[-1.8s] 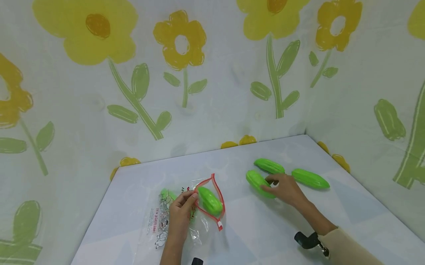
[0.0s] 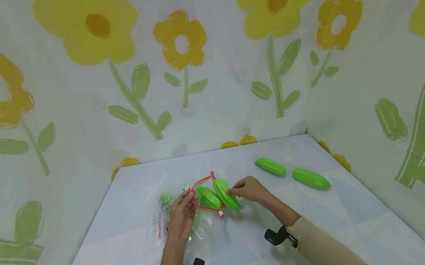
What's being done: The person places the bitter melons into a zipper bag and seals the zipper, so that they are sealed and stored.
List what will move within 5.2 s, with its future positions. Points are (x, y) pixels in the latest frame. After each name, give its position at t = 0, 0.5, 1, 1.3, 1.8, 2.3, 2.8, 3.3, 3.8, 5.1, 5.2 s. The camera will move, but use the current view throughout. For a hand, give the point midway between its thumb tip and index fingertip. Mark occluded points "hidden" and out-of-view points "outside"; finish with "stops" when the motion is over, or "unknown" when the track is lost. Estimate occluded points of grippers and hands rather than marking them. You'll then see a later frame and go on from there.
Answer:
green toy bitter melon: (226, 194) (224, 191) (218, 193) (215, 194) (211, 196) (208, 198) stops
green toy bitter melon: (311, 178) (311, 178) (311, 178) (311, 178) (311, 178) (311, 178) (311, 178) (311, 178) (311, 178) (304, 176) (299, 175)
right hand: (227, 194) (225, 192) (217, 194) (215, 194) (212, 196) (209, 201) (215, 197) (243, 183) (281, 175) (305, 178) (300, 178)

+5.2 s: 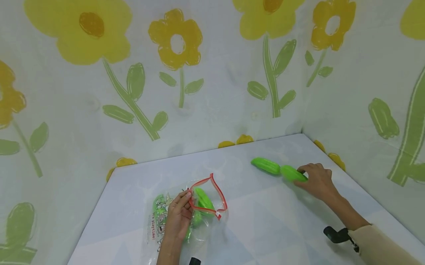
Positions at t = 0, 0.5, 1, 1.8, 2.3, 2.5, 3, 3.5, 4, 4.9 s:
green toy bitter melon: (294, 174) (268, 186) (243, 192) (222, 197) (217, 196) (216, 195) (213, 194) (212, 196) (207, 200) (205, 201)
right hand: (296, 177) (269, 184) (244, 190) (223, 195) (217, 193) (216, 192) (213, 190) (212, 194) (207, 198) (205, 198)

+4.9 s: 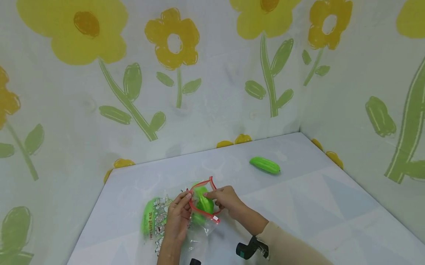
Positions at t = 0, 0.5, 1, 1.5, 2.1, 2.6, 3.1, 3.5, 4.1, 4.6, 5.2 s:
green toy bitter melon: (265, 166) (265, 166) (265, 166) (265, 166) (265, 166) (265, 166) (265, 166) (265, 166) (265, 165) (267, 166) (254, 172)
right hand: (204, 198) (208, 196) (209, 194) (210, 193) (208, 201) (207, 207) (213, 200) (243, 179) (271, 166) (274, 168) (264, 176)

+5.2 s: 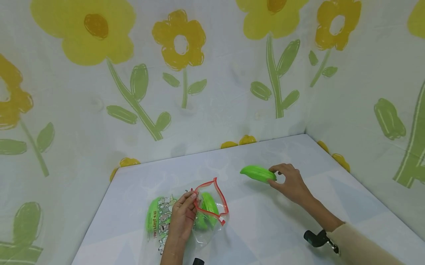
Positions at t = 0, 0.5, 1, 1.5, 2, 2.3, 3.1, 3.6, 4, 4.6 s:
clear zipper bag with red seal: (186, 218) (185, 218) (185, 218) (186, 218) (185, 218) (185, 218) (185, 218) (186, 217) (187, 217) (194, 208)
green toy bitter melon: (258, 174) (246, 184) (231, 192) (219, 196) (211, 197) (210, 197) (207, 197) (207, 197) (207, 197) (210, 193)
right hand: (268, 177) (257, 186) (243, 194) (227, 197) (216, 198) (212, 199) (206, 197) (212, 187) (220, 178) (216, 174)

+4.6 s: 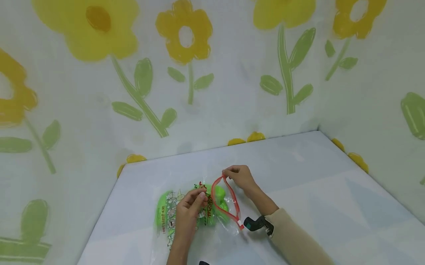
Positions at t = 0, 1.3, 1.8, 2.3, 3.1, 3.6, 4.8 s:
clear zipper bag with red seal: (199, 208) (223, 180) (220, 179) (219, 179) (227, 171) (227, 173) (227, 175)
left hand: (204, 192) (246, 218) (236, 206) (232, 205) (204, 200) (194, 197) (202, 208)
right hand: (223, 173) (260, 158) (253, 161) (252, 163) (269, 170) (268, 182) (255, 182)

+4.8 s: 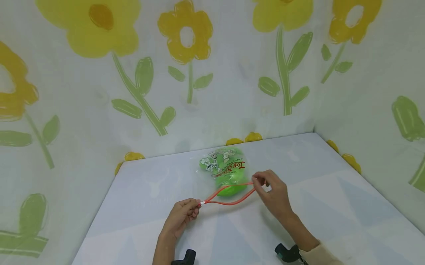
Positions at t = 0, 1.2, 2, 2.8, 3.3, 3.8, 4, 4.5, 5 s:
right hand: (252, 180) (202, 203) (204, 203) (208, 201) (209, 201) (211, 200) (213, 199) (217, 197) (220, 196)

